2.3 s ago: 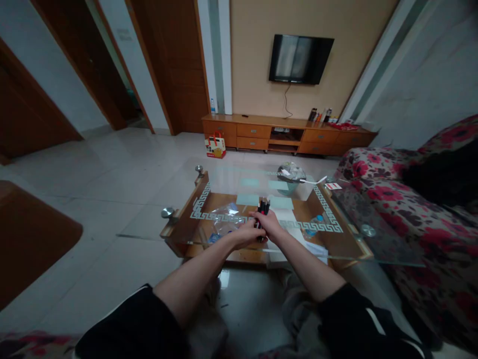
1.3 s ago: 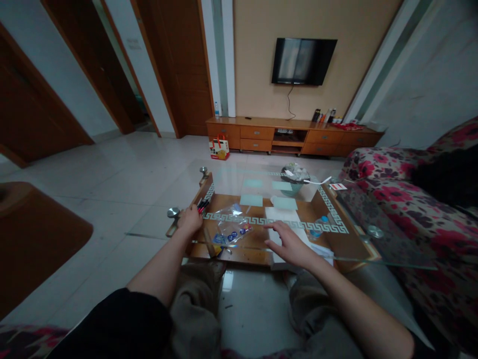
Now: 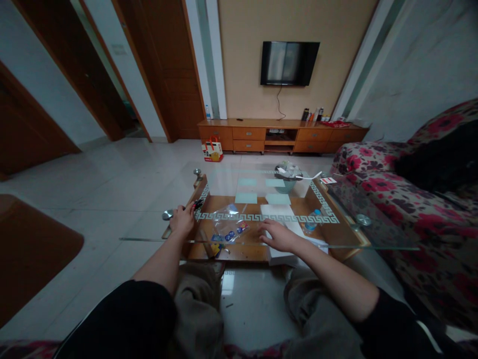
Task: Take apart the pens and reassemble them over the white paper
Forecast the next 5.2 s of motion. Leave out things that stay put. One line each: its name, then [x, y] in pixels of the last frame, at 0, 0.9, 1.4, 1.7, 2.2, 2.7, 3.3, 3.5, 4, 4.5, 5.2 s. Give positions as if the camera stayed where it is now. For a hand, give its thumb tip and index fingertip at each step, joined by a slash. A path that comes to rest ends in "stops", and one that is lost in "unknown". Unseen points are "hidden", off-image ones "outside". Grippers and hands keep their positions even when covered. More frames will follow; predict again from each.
red and black pen: hidden [238, 208] [253, 221] [252, 220] [251, 221] [250, 220] [251, 220] [250, 220] stops
left hand: [195, 208]/[193, 203] [234, 210]/[237, 210] [248, 224]/[248, 222] [250, 223]/[250, 218] [249, 223]/[248, 223] stops
right hand: [262, 238]/[258, 234] [265, 223]/[261, 216] [264, 222]/[262, 222] [262, 222]/[263, 226] [259, 223]/[259, 227] [259, 222]/[258, 225] [260, 225]/[258, 219] [261, 222]/[259, 219] [260, 225]/[259, 222] [262, 223]/[261, 221] [262, 217]/[262, 219]

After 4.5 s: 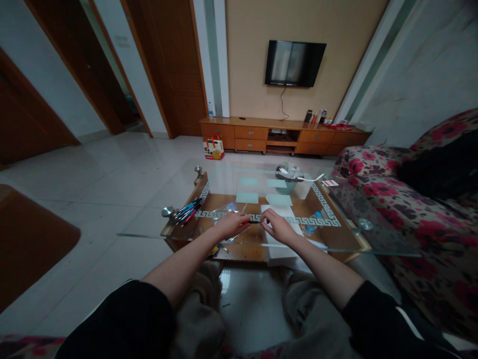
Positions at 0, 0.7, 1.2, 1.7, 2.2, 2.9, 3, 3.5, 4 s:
right hand: [264, 224]/[263, 222] [264, 218]/[264, 220] [268, 218]/[265, 219] [269, 224]/[264, 223] [269, 225]/[264, 221] [259, 221]/[257, 214] [258, 222]/[255, 216] [258, 225]/[257, 223] [257, 226]/[257, 224]

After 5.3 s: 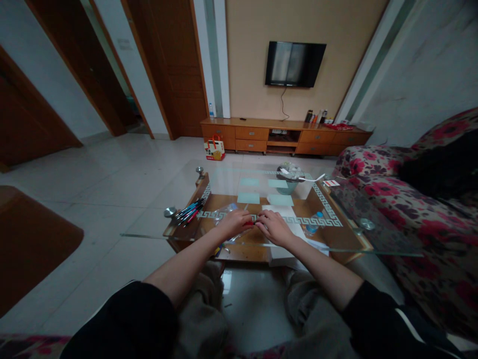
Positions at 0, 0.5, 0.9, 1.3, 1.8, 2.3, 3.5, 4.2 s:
right hand: [258, 225]/[258, 223] [256, 228]/[254, 225] [256, 227]/[256, 225] [256, 226]/[256, 223] [256, 225]/[256, 222] [258, 223]/[256, 220] [260, 223]/[260, 220] [262, 215]/[263, 211]

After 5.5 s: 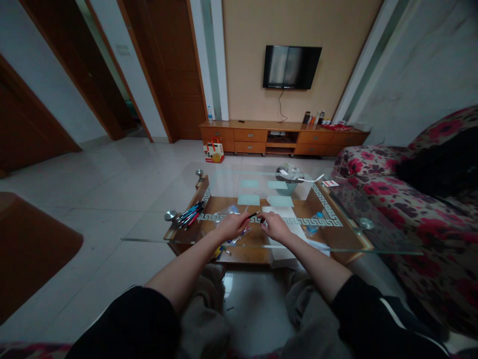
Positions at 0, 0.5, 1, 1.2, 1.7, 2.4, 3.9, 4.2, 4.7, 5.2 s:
right hand: [263, 224]/[259, 218] [264, 224]/[262, 208] [258, 222]/[256, 222] stops

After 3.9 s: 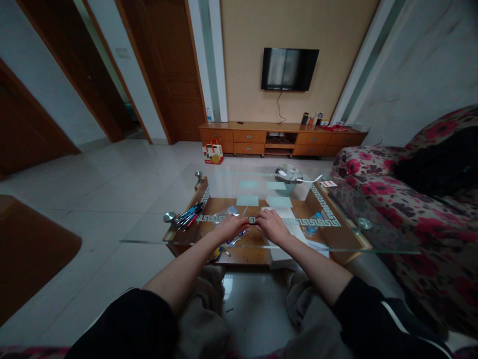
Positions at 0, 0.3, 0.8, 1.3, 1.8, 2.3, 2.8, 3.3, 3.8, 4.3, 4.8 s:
right hand: [256, 226]/[256, 223] [254, 226]/[256, 221] [255, 225]/[255, 222] [255, 225]/[256, 222] [254, 225]/[255, 223] [258, 222]/[257, 222] [255, 225]/[256, 223] [257, 224]/[255, 222] [259, 221]/[257, 222] [259, 223]/[256, 221] [256, 216]/[257, 215]

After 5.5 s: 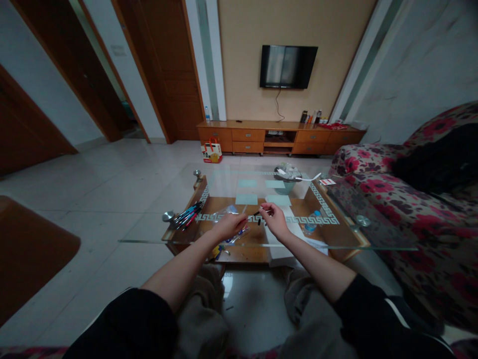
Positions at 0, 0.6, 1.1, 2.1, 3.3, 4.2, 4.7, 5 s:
small black pen tip: [262, 209] [264, 208] [265, 212] [262, 218] [263, 220] [264, 221] [264, 221] hidden
right hand: [261, 209]/[262, 206] [265, 205]/[267, 204] [265, 212]/[265, 207] [265, 223]/[262, 218] [264, 225]/[261, 220] [258, 220]/[256, 216] [258, 219]/[257, 218] [263, 218]/[261, 218]

